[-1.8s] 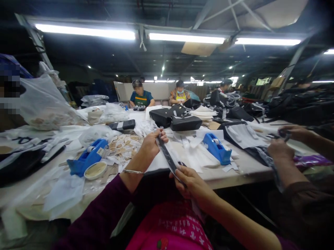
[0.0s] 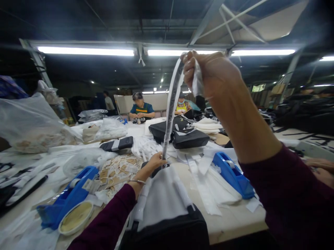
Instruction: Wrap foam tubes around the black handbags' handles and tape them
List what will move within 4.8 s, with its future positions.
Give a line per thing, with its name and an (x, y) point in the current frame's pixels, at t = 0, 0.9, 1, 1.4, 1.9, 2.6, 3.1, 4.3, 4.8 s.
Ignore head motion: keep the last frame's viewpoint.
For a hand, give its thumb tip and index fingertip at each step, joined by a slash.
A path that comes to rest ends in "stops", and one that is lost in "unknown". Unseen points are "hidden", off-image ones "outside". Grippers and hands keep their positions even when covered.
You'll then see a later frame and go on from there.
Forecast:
black handbag with foam-wrapped straps: (164, 212) (166, 210) (166, 212) (166, 217) (170, 218) (172, 225) (172, 221) (168, 211) (172, 206)
left hand: (169, 160)/(166, 157) (158, 147)/(163, 153) (161, 153)/(165, 161) (159, 156)/(159, 155) (161, 161)/(162, 159) (168, 172)/(167, 161) (163, 164)/(167, 158) (164, 156)/(166, 154) (166, 156)/(168, 158)
right hand: (192, 57)/(189, 55) (166, 143)/(163, 136) (163, 152)/(161, 144) (167, 166)/(165, 160) (168, 166)/(169, 169) (174, 166)/(171, 167) (168, 171)/(172, 179) (166, 171)/(165, 173) (166, 173)/(167, 175)

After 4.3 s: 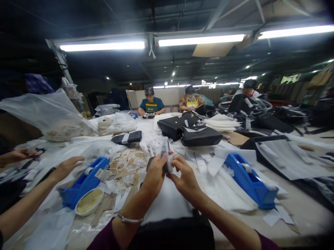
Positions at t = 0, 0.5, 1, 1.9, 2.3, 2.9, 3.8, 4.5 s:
black handbag with foam-wrapped straps: (170, 212) (175, 207) (176, 208) (174, 206) (174, 207) (172, 207) (163, 217) (156, 218)
left hand: (169, 153)/(172, 151) (172, 154)/(174, 156) (172, 154)/(176, 158) (172, 158)/(175, 162) (171, 161)/(172, 170) (179, 173)/(177, 175) (185, 189)/(183, 191) (189, 207)/(188, 203)
right hand: (170, 169)/(169, 172) (171, 171)/(172, 173) (172, 176)/(172, 178) (171, 178)/(170, 178) (175, 176)/(175, 177) (184, 179)/(186, 172) (191, 213)/(191, 209) (186, 216)/(190, 215)

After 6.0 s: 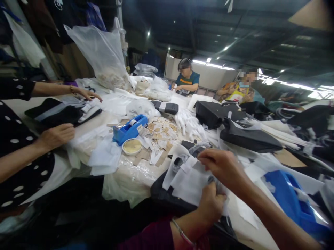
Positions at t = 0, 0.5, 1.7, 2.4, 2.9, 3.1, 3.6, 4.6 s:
black handbag with foam-wrapped straps: (190, 186) (191, 190) hidden (189, 189) (189, 190) (190, 188) (199, 185) (208, 186)
brown and white paper strip: hidden hidden (159, 158) (151, 160) (148, 159) (148, 146) (236, 160) (233, 191)
left hand: (227, 199)/(226, 193) (226, 199)/(229, 199) unknown
right hand: (203, 162)/(200, 165) (163, 156)/(161, 157) (157, 150)/(153, 153) (155, 160)/(150, 163) (152, 160)/(150, 164) (156, 146)/(152, 149) (249, 169)/(247, 167) (240, 195)/(238, 196)

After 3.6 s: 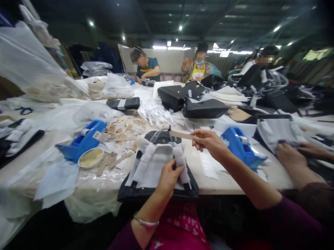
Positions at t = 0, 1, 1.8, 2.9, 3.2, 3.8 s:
black handbag with foam-wrapped straps: (158, 170) (165, 168) (163, 172) (159, 173) stops
brown and white paper strip: (182, 135) (190, 162) (189, 163) (177, 161) (175, 162) (175, 165)
left hand: (186, 167)/(185, 161) (189, 165)/(179, 160) (190, 166)/(184, 162) (185, 158)/(182, 162) (186, 160)/(181, 162) (182, 163)/(175, 162)
right hand: (191, 139)/(192, 138) (195, 163)/(195, 164) (196, 162)/(193, 163) (184, 160)/(173, 159) (182, 162)/(174, 163) (179, 161)/(179, 165)

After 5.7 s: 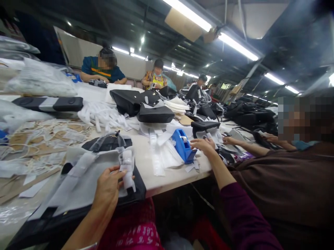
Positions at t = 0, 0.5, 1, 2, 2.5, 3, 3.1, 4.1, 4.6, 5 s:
black handbag with foam-wrapped straps: (89, 184) (88, 186) (87, 189) (80, 192) (81, 191) stops
brown and white paper strip: (126, 167) (127, 169) (121, 172) (117, 173) (118, 173) (119, 172) (121, 171) (117, 169) stops
piece of clear tape: hidden (196, 159) (146, 166) (123, 168) (123, 170) hidden hidden hidden hidden hidden
left hand: (127, 171)/(120, 168) (127, 170)/(121, 168) (125, 172)/(113, 171) (125, 172)/(115, 170) (125, 173)/(115, 171) (124, 173)/(116, 171) (124, 173)/(116, 171) (119, 169)/(114, 171) (121, 168)/(116, 170) (117, 171)/(114, 171)

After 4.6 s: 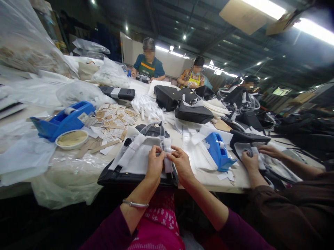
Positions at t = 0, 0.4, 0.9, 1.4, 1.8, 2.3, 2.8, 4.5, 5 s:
black handbag with foam-wrapped straps: (141, 158) (141, 158) (142, 158) (142, 156) (144, 158) (145, 156) (144, 151) hidden (155, 147)
left hand: (166, 152)/(162, 153) (164, 153)/(161, 152) (170, 158)/(162, 150) (158, 154)/(157, 145) (126, 145)/(125, 143) (127, 142)/(130, 139) (127, 141)/(130, 140) unknown
right hand: (167, 154)/(170, 147) (165, 154)/(167, 147) (167, 150)/(168, 145) (176, 147)/(173, 146) (171, 156)/(173, 152) (172, 151)/(170, 148) (152, 122)/(154, 115) (135, 57)/(121, 43) (162, 115)/(159, 112)

